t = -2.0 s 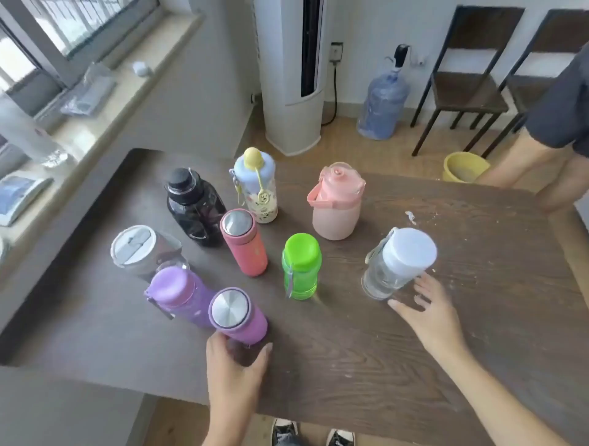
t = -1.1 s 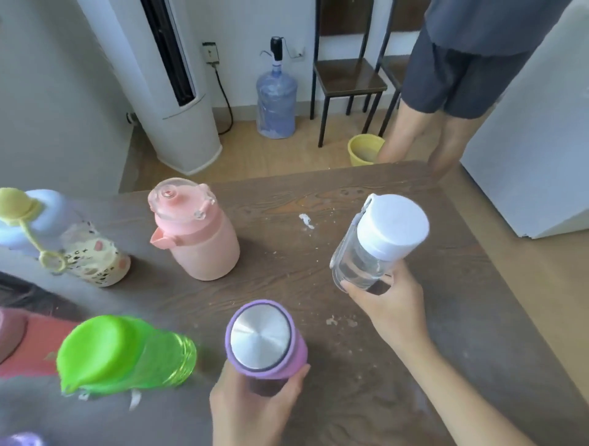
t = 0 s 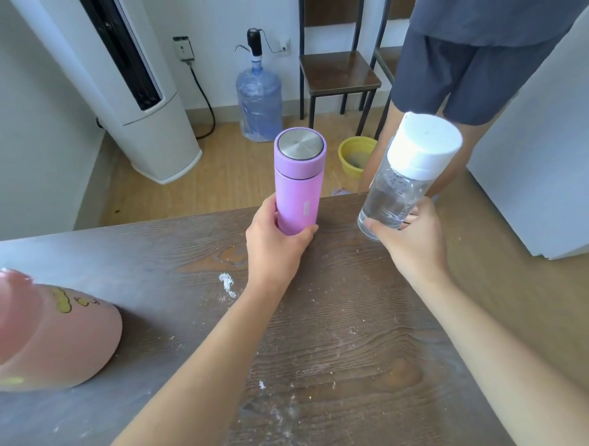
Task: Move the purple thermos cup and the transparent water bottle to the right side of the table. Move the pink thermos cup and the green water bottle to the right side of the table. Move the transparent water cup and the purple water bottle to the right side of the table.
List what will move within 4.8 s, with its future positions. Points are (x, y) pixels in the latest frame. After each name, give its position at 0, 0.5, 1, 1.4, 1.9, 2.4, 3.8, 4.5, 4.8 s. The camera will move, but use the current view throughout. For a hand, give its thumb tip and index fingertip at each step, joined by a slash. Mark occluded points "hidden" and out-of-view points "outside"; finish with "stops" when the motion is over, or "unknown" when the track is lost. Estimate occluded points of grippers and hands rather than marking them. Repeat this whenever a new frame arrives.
purple thermos cup: (299, 182) (297, 194) stops
transparent water bottle with white cap: (407, 177) (392, 183) stops
pink thermos cup: outside outside outside outside outside (187, 373) (333, 316) stops
green water bottle: outside outside outside outside outside (364, 328) (432, 292) stops
left hand: (314, 228)/(292, 203) (273, 287)/(245, 252) outside outside outside (240, 408)/(203, 378) outside outside outside
right hand: (365, 218)/(396, 201) (344, 290)/(375, 261) outside outside outside (318, 401)/(351, 362) outside/(311, 444) outside outside

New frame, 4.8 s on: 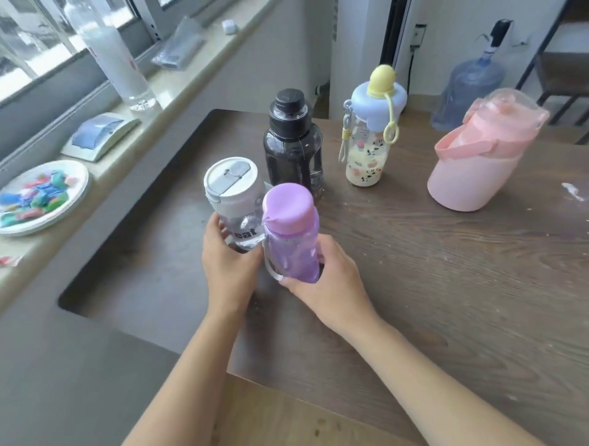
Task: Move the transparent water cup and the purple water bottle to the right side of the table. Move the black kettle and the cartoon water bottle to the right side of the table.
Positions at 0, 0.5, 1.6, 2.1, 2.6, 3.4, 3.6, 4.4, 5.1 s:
transparent cup with white and grey lid: (236, 202) (347, 222) outside outside stops
purple water bottle: (292, 234) (463, 231) outside outside stops
black kettle: (294, 145) (294, 145) (294, 145) (294, 145) (294, 145) (295, 153) (324, 188) outside outside
cartoon water bottle with blue and yellow lid: (373, 129) (373, 129) (373, 129) (373, 129) (373, 129) (382, 135) (426, 165) outside outside
left hand: (262, 238)/(237, 214) (379, 261)/(332, 232) outside outside (367, 235)/(333, 211) (324, 187)/(288, 169) (355, 225)/(311, 203) outside outside
right hand: (282, 281)/(300, 244) (447, 281)/(474, 256) outside outside (464, 285)/(470, 256) (357, 177)/(382, 164) (389, 211)/(418, 194) outside outside

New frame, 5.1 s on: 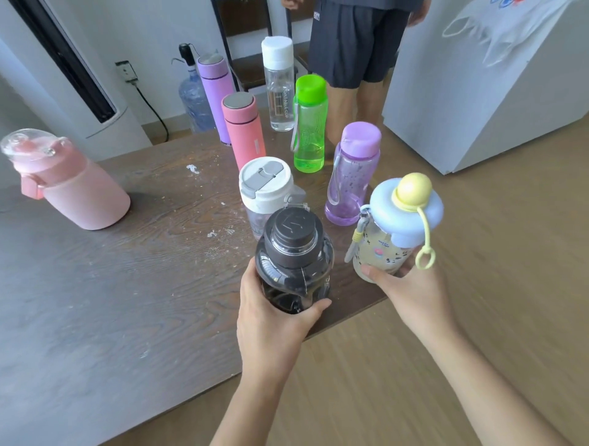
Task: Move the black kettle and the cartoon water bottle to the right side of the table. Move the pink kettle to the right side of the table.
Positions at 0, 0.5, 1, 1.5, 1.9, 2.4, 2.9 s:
black kettle: (294, 261) (304, 268) (304, 268) hidden hidden hidden hidden
pink kettle with handle: (69, 180) (69, 180) (69, 180) (69, 175) (135, 131) (166, 122) (167, 121)
left hand: (333, 305)/(266, 251) (201, 299)/(193, 287) (93, 238)/(50, 218) (85, 215)/(69, 190) (147, 175)/(126, 140) (172, 161)/(155, 134) (162, 165)/(144, 137)
right hand: (364, 268)/(381, 245) (275, 353)/(277, 351) (112, 245)/(127, 223) (92, 216)/(113, 178) (147, 172)/(165, 142) (178, 161)/(192, 135) (177, 166)/(197, 137)

